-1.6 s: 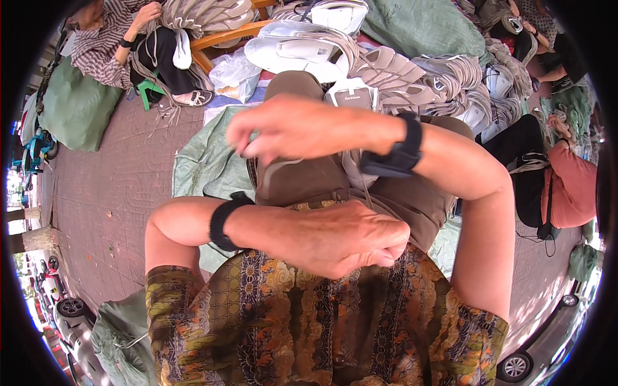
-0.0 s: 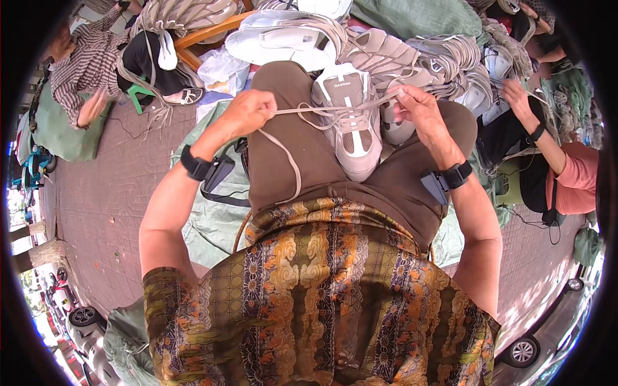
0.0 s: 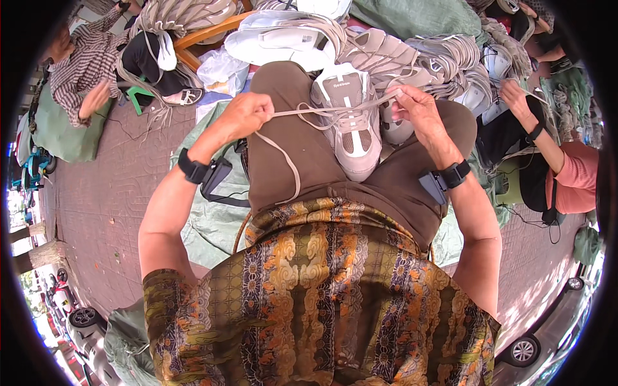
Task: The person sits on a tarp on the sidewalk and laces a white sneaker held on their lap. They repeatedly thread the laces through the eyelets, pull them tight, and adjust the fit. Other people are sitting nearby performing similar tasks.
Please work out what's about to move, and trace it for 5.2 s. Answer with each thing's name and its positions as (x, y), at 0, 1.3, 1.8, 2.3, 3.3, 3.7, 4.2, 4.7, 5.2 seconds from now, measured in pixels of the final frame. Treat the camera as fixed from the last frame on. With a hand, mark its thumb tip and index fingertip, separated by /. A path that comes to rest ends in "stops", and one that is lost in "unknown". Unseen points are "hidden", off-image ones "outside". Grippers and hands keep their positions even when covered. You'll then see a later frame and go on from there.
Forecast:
beige shoelace: (340, 110) (342, 112) (346, 111) (353, 110) (355, 106) (351, 104) (347, 109) (346, 108) (348, 104)
left hand: (269, 115)/(266, 117) (285, 123)/(288, 111) (316, 119)/(323, 114) (330, 128)/(334, 121) (326, 112)/(333, 93) (316, 104)/(315, 101) (286, 117)/(290, 115) (271, 126)/(277, 121) (308, 115)/(317, 103)
right hand: (398, 94)/(388, 93) (365, 108)/(364, 102) (363, 108)/(367, 106) (414, 99)/(418, 100) (464, 72)/(464, 71) (387, 99)/(385, 89) (379, 112)/(382, 117) (383, 96)/(389, 103) (381, 85)/(387, 93)

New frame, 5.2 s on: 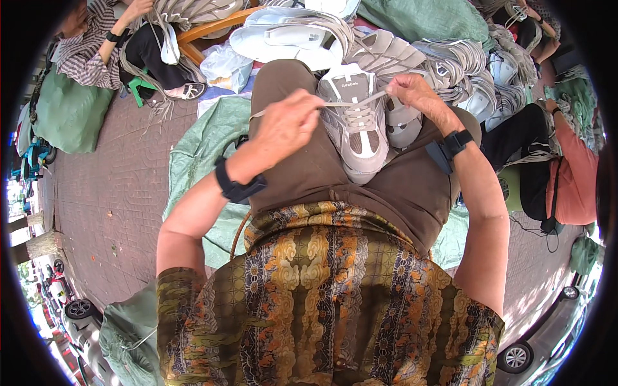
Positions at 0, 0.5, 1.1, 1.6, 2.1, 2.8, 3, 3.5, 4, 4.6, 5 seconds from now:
beige shoelace: (353, 105) (361, 107) (360, 111) (352, 111) (355, 106) (369, 105) (374, 107) (361, 110) stops
left hand: (312, 115)/(322, 103) (346, 111)/(345, 108) (346, 112)/(344, 111) (337, 114)/(333, 113) (326, 108)/(329, 95) (286, 107)/(285, 106) (262, 116)/(266, 112) (178, 140)/(179, 135) (156, 155)/(155, 156) (151, 170)/(151, 170) (152, 178)/(152, 175)
right hand: (387, 87)/(392, 95) (381, 85)/(387, 93) (376, 83)/(380, 91) (358, 84)/(360, 89) (413, 92)/(414, 84) (493, 107)/(493, 102) (507, 121)/(507, 116) (530, 158)/(530, 153) (538, 183)/(537, 181) (533, 191)/(532, 187) (531, 173)/(531, 168)

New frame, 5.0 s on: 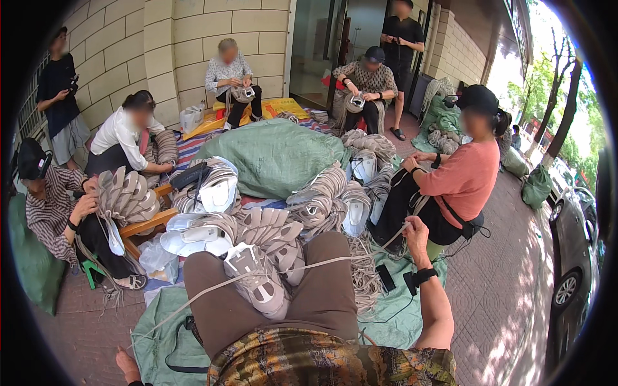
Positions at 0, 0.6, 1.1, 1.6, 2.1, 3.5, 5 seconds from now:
left hand: (122, 351)/(120, 349) (124, 361)/(123, 359) (173, 287)/(172, 287) (231, 276)/(234, 274) (235, 280)/(237, 277) (235, 280)/(235, 278) (249, 277)/(250, 272)
right hand: (407, 223)/(405, 221) (310, 248)/(306, 246) (267, 258)/(265, 259) (270, 262)/(271, 262) (269, 262)/(266, 261) (271, 260)/(269, 260) (270, 263)/(259, 258)

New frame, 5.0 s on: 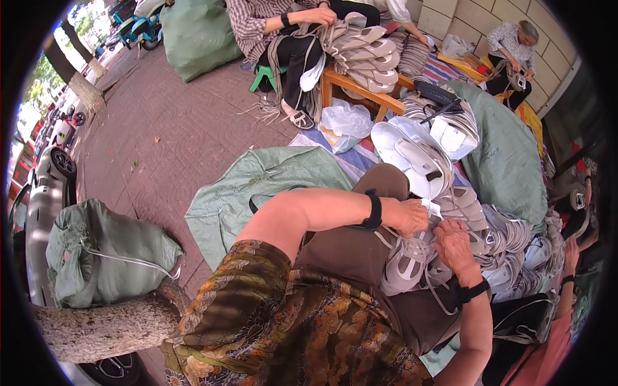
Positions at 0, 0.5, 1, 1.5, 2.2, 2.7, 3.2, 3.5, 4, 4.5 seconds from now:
gray and white sneaker upper: (412, 251) (412, 252) (411, 255) (413, 248) (444, 244) (411, 248) stops
beige shoelace: (413, 247) (413, 247) (412, 252) (414, 249) (415, 316) (416, 242) (415, 242) (416, 241) (419, 240) (412, 231)
left hand: (408, 231)/(411, 228) (406, 233)/(411, 229) (416, 238)/(417, 236) (418, 237)/(417, 237) outside/(380, 384) (454, 207)/(457, 198) (409, 225)/(410, 219) (409, 227)/(411, 225) (403, 211)/(395, 214) (311, 163)/(304, 170)
right hand: (437, 247)/(436, 234) (438, 247)/(436, 242) (433, 243)/(433, 241) (438, 214)/(435, 222) (355, 235)/(349, 236) (420, 265)/(425, 259) (428, 259)/(429, 261) (435, 256)/(439, 257) (460, 242)/(449, 246) (434, 233)/(427, 241)

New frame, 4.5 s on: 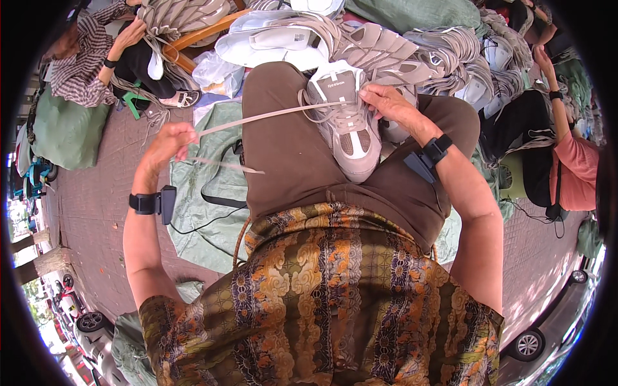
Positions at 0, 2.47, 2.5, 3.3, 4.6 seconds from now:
beige shoelace: (333, 105) (349, 100) stops
left hand: (193, 132)/(193, 143) (333, 114)/(330, 104) (333, 115)/(330, 105) (333, 112)/(330, 112) (321, 98)/(327, 83)
right hand: (360, 90)/(362, 103) (375, 64)/(377, 62) (376, 64)/(377, 63) (386, 63)/(387, 62) (470, 53)/(468, 49)

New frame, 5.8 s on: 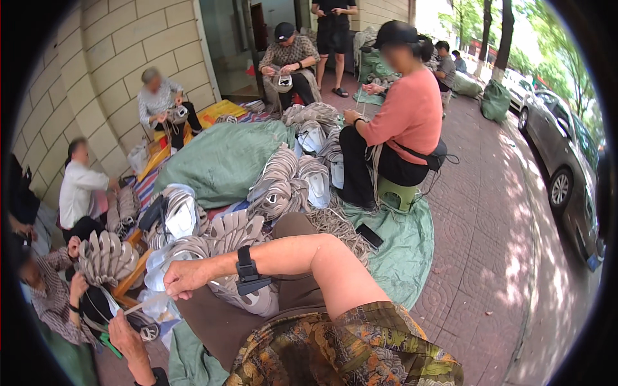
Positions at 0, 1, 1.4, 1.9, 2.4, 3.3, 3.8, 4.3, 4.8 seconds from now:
gray and white sneaker upper: (249, 292) (249, 292) (249, 292) (246, 289) (235, 287) (235, 287) (235, 287) (237, 288) (243, 285)
beige shoelace: (143, 305) (203, 287) (233, 285) (249, 283) (231, 290) (232, 288) (234, 276) (239, 276) (240, 283)
left hand: (123, 319)/(118, 311) (128, 287)/(121, 269) (155, 278)/(157, 270) (223, 292)/(225, 289) (232, 305)/(233, 300) (236, 297)/(237, 291) (211, 313)/(208, 307) (208, 291)/(205, 284) (224, 280)/(216, 272)
right hand: (170, 294)/(179, 299) (158, 305)/(166, 309) (183, 286)/(191, 293) (234, 269)/(231, 270) (237, 290)/(239, 294) (240, 293)/(244, 298) (252, 255)/(252, 258) (266, 166)/(266, 163) (235, 268)/(235, 267)

